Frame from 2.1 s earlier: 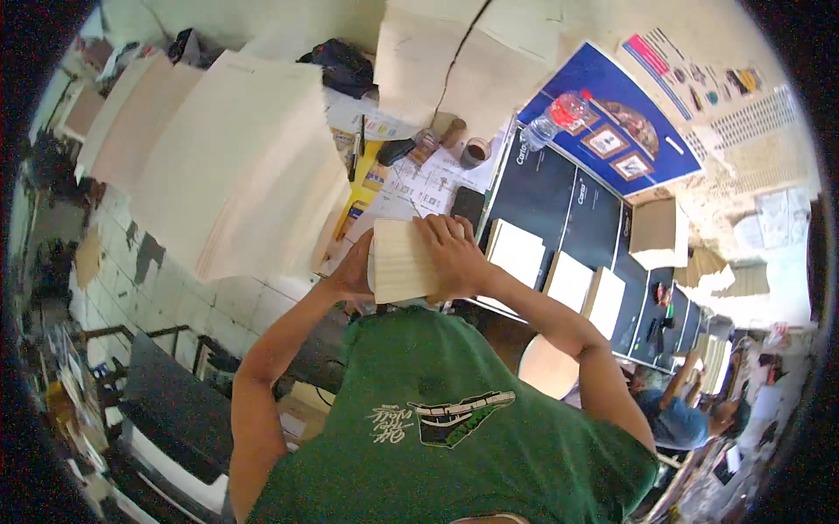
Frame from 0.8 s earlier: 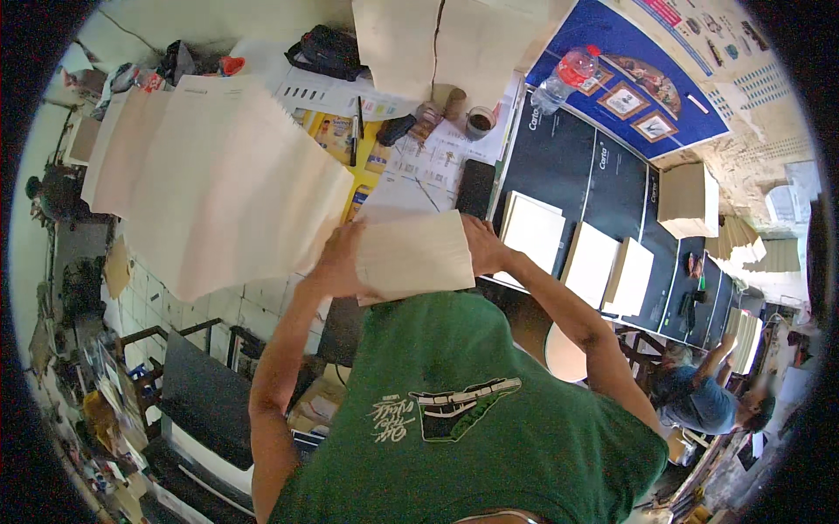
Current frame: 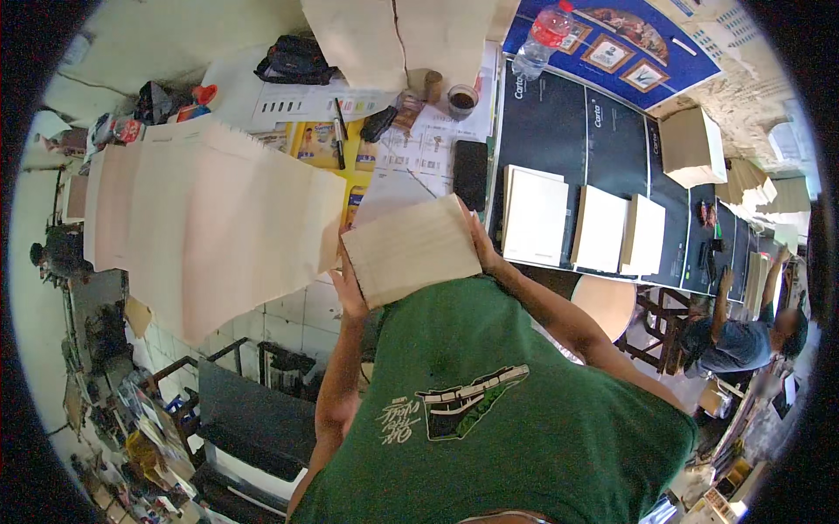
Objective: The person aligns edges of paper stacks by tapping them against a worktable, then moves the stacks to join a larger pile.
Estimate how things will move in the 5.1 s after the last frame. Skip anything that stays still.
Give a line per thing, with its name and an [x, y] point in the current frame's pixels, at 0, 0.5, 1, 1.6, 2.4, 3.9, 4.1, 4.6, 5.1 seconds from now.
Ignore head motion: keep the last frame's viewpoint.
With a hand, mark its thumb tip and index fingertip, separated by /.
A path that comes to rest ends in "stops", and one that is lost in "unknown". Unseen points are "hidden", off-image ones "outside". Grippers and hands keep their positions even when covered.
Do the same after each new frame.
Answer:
thick stack of cream paper: [412, 250] [412, 249] [410, 248] [412, 249] [416, 248] [424, 240] [425, 240] [420, 237] [428, 240]
left hand: [328, 266]/[347, 240] [329, 269]/[349, 242] [326, 272]/[346, 244] [333, 267]/[345, 237] [398, 258]/[379, 217] [420, 286]/[403, 212] [422, 284]/[405, 206] [419, 278]/[408, 207] [421, 283]/[411, 211]
right hand: [476, 214]/[454, 197] [473, 211]/[455, 196] [475, 209]/[455, 196] [480, 213]/[454, 197] [483, 272]/[456, 202] [474, 264]/[454, 200] [475, 263]/[454, 200] [471, 265]/[453, 199] [463, 260]/[443, 220]

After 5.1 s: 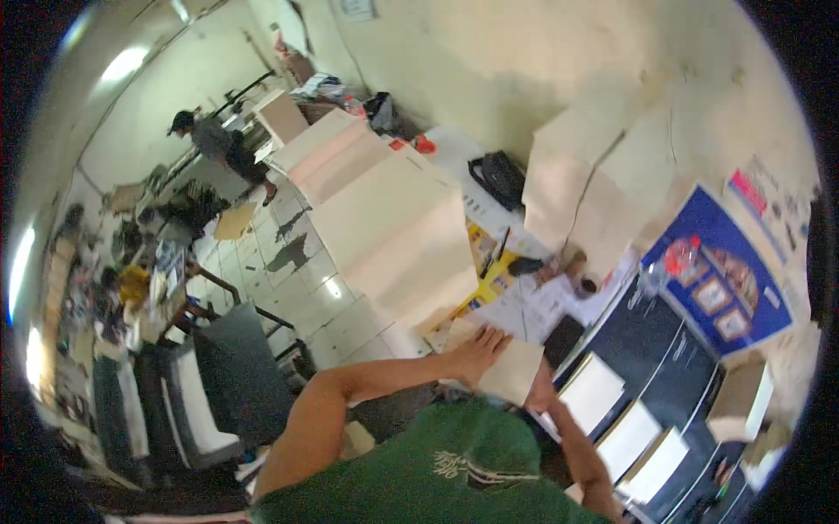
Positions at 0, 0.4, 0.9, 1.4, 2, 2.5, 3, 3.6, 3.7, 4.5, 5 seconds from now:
thick stack of cream paper: [501, 364] [501, 361] [498, 371] [465, 404] [304, 404] [249, 311] [237, 244] [241, 191] [244, 184] [265, 163] [267, 167]
left hand: [474, 388]/[507, 335] [475, 385]/[509, 335] [483, 380]/[499, 328] [430, 406]/[448, 394] [271, 406]/[292, 404] [235, 321]/[250, 326] [218, 244]/[231, 249] [227, 187]/[236, 190] [232, 182]/[240, 186] [256, 154]/[264, 158] [261, 158]/[267, 165]
right hand: [511, 397]/[520, 359] [506, 396]/[514, 360] [530, 394]/[536, 343] [510, 367]/[495, 363] [326, 326]/[316, 358] [249, 285]/[263, 288] [247, 233]/[255, 229] [251, 186]/[260, 185] [253, 178]/[260, 179] [272, 165]/[277, 166] [274, 168]/[277, 171]

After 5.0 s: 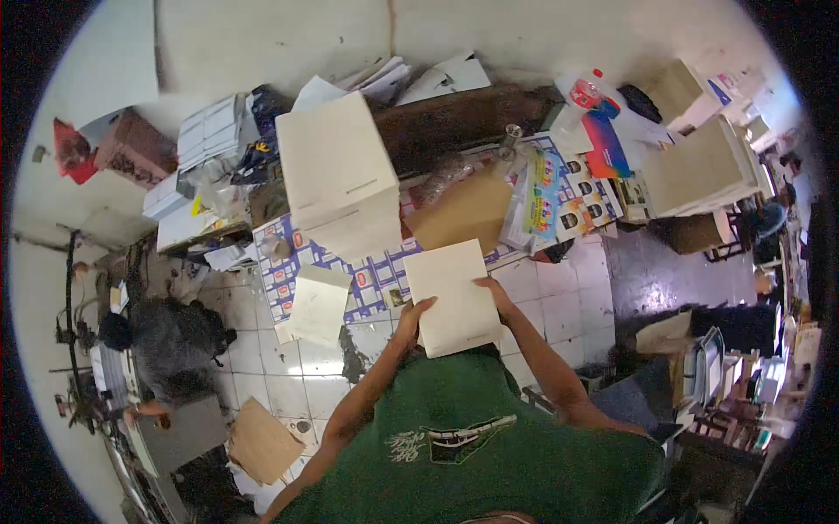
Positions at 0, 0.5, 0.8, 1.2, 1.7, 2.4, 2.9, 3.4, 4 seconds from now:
thick stack of cream paper: [452, 297] [434, 292] [430, 281] [425, 284] [440, 283] [469, 289] [471, 300] [469, 295] [458, 286]
small clear cup with brown drink: [275, 245] [275, 245] [275, 245] [275, 245] [275, 245] [270, 232] [260, 194] [272, 194] [269, 196]
left hand: [431, 299]/[438, 296] [414, 296]/[416, 289] [410, 282]/[413, 278] [408, 283]/[407, 286] [313, 280]/[292, 286] [286, 236]/[271, 229] [274, 194]/[262, 189] [286, 201]/[267, 192] [302, 317]/[283, 321]
right hand: [478, 280]/[467, 282] [459, 274]/[448, 282] [456, 266]/[442, 272] [450, 270]/[438, 271] [464, 268]/[456, 269] [496, 267]/[491, 270] [498, 267]/[493, 270] [497, 266]/[491, 268] [486, 269]/[481, 272]

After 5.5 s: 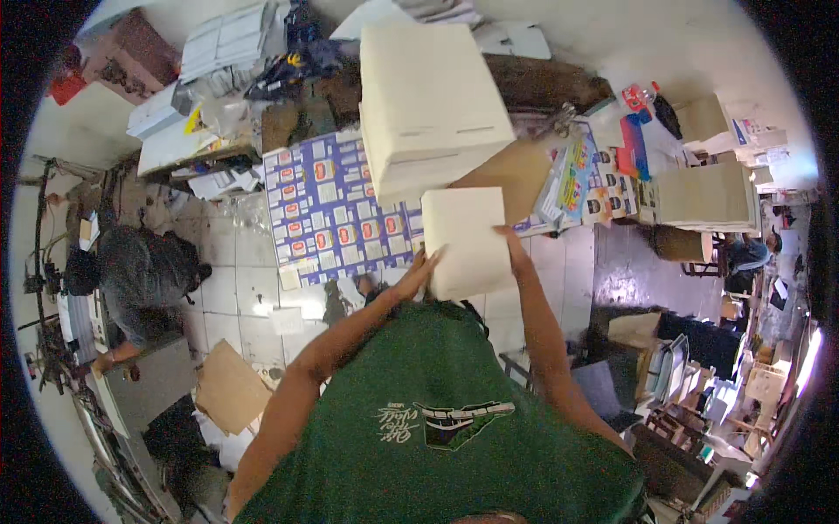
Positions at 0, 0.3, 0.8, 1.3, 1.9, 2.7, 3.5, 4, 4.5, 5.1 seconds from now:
thick stack of cream paper: [467, 242] [463, 235] [423, 289] [321, 229] [324, 202] [337, 165] [333, 163] [333, 160] [347, 161] [351, 167]
left hand: [442, 258]/[434, 246] [450, 259]/[449, 250] [414, 322]/[402, 302] [302, 260]/[314, 255] [299, 224]/[310, 221] [311, 181]/[325, 179] [286, 175]/[302, 178] [284, 202]/[295, 200] [279, 201]/[309, 199] [302, 230]/[337, 224]
right hand: [500, 229]/[486, 232] [492, 225]/[479, 223] [451, 278]/[451, 235] [339, 213]/[336, 198] [387, 230]/[380, 232] [351, 243]/[353, 228] [354, 227]/[372, 214] [362, 223]/[380, 201] [385, 223]/[380, 223] [385, 216]/[366, 219]

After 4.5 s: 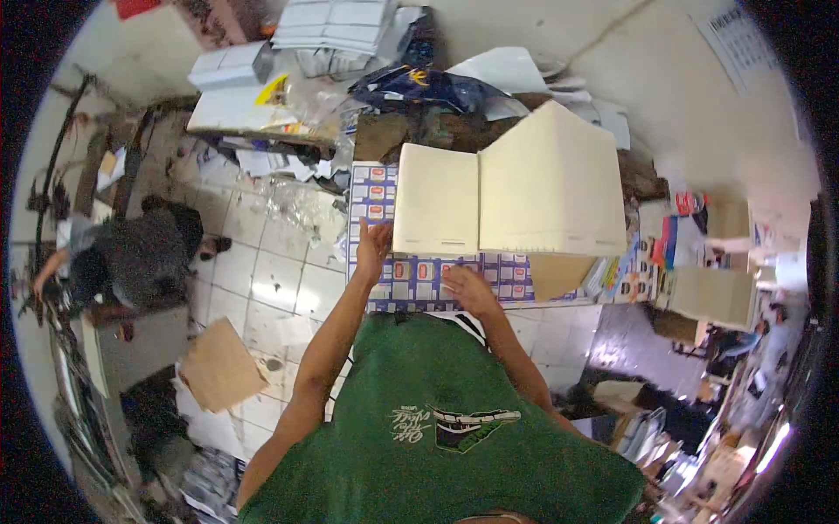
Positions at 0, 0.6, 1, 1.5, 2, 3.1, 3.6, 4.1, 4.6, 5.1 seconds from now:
thick stack of cream paper: [437, 199] [435, 204] [436, 199] [435, 199] [427, 196] [431, 204] [406, 240] [407, 245] [416, 227] [417, 212]
left hand: [360, 222]/[384, 224] [369, 253]/[402, 253] [371, 242]/[397, 244] [374, 203]/[396, 199] [371, 209]/[390, 205] [393, 164]/[398, 166] [359, 195]/[379, 202] [367, 229]/[382, 228] [379, 215]/[394, 217] [383, 206]/[390, 204]
right hand: [458, 268]/[449, 264] [459, 261]/[437, 258] [451, 263]/[436, 257] [485, 269]/[500, 261] [501, 254]/[518, 235] [447, 269]/[460, 252] [435, 298]/[444, 279] [436, 300]/[436, 283] [444, 283]/[446, 268] [443, 272]/[443, 258]

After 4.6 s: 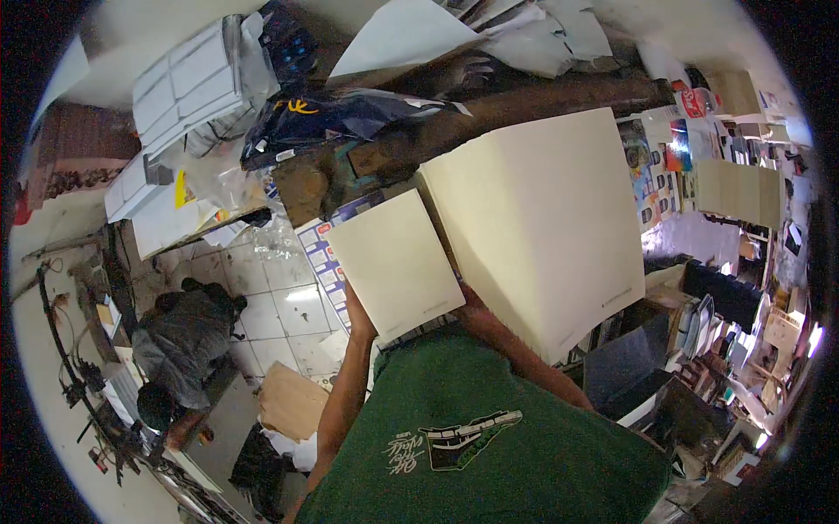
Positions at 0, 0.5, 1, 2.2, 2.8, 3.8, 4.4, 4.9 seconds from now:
thick stack of cream paper: [395, 266] [389, 249] [384, 237] [387, 240] [392, 246] [392, 246] [392, 246] hidden
left hand: [351, 276]/[367, 263] [350, 263]/[357, 250] [336, 272]/[352, 251] [300, 235]/[318, 202] [308, 198]/[320, 189] [456, 348]/[443, 340] [519, 353]/[508, 346] [540, 303]/[534, 302]
right hand: [448, 305]/[445, 284] [441, 299]/[438, 278] [441, 296]/[448, 267] [442, 301]/[456, 258] [412, 331]/[412, 312] [510, 366]/[510, 360] [547, 382]/[545, 372] [580, 401]/[575, 397]

